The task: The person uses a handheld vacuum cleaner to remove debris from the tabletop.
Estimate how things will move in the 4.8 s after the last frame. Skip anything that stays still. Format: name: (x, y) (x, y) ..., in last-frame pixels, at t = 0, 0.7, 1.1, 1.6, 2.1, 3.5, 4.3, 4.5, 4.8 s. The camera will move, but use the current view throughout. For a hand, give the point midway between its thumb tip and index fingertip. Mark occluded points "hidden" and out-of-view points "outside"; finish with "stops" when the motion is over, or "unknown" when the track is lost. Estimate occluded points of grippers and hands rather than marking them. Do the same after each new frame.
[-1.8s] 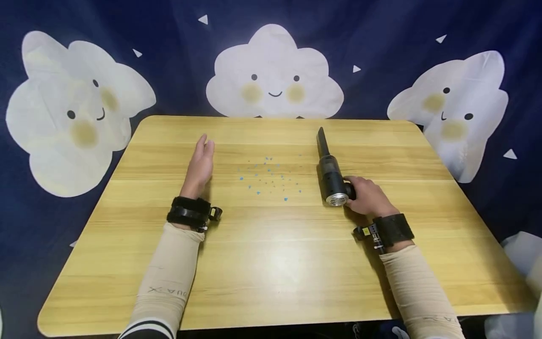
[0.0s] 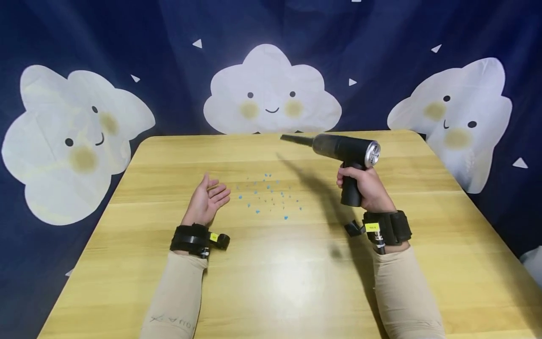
black handheld vacuum cleaner: (344, 150) (378, 157) (386, 155) (387, 153) (379, 156) (373, 158) (372, 158) (372, 159) (369, 162)
right hand: (339, 167) (375, 177) (382, 172) (387, 169) (380, 174) (374, 176) (372, 176) stops

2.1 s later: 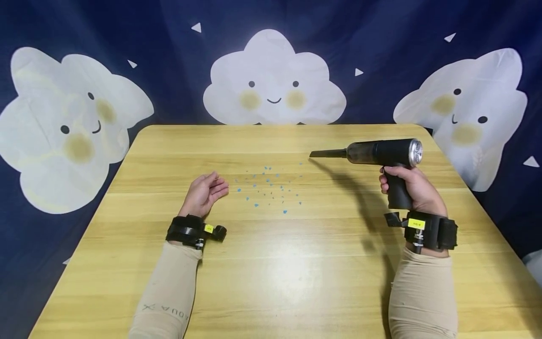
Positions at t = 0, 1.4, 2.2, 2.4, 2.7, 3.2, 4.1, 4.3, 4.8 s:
black handheld vacuum cleaner: (384, 153) (377, 154) (376, 155) (376, 155) (372, 158) (375, 162) (365, 173) stops
right hand: (384, 171) (378, 173) (376, 173) (375, 173) (372, 174) (384, 173) (382, 187) stops

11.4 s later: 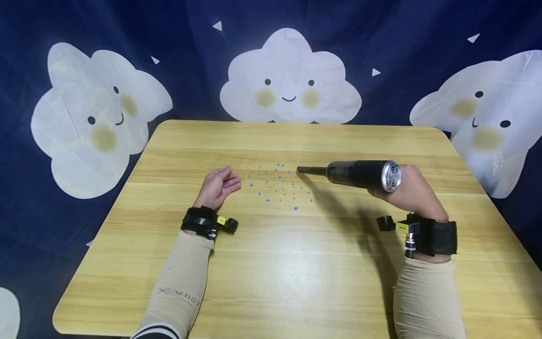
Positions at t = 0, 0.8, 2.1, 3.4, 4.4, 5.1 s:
black handheld vacuum cleaner: (360, 174) (375, 176) (374, 177) (377, 179) stops
right hand: (375, 187) (390, 188) (387, 190) (391, 192) stops

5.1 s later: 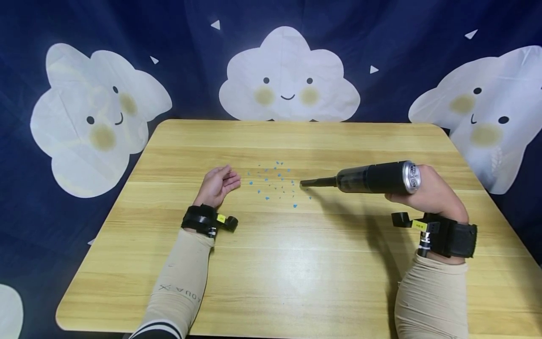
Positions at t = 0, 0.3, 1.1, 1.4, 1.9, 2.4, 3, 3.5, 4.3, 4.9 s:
black handheld vacuum cleaner: (374, 178) (374, 178) (379, 178) (380, 178) (382, 180) (383, 179) (385, 181) stops
right hand: (388, 192) (388, 192) (393, 191) (395, 192) (397, 194) (398, 193) (400, 193) (400, 194) (404, 195) (405, 194)

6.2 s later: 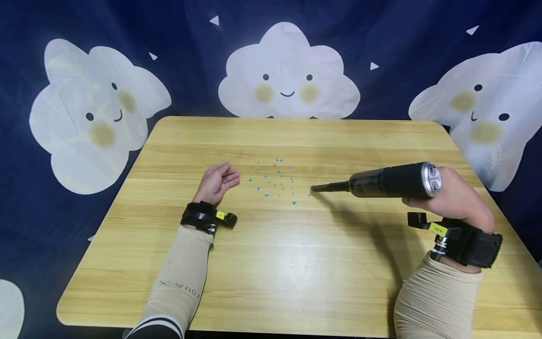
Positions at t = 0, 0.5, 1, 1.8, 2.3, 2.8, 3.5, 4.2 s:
black handheld vacuum cleaner: (390, 183) (391, 183) (389, 184) (389, 185) (388, 187) (383, 187) (379, 187) (379, 186)
right hand: (409, 196) (408, 197) (408, 199) (405, 198) (404, 199) (398, 199) stops

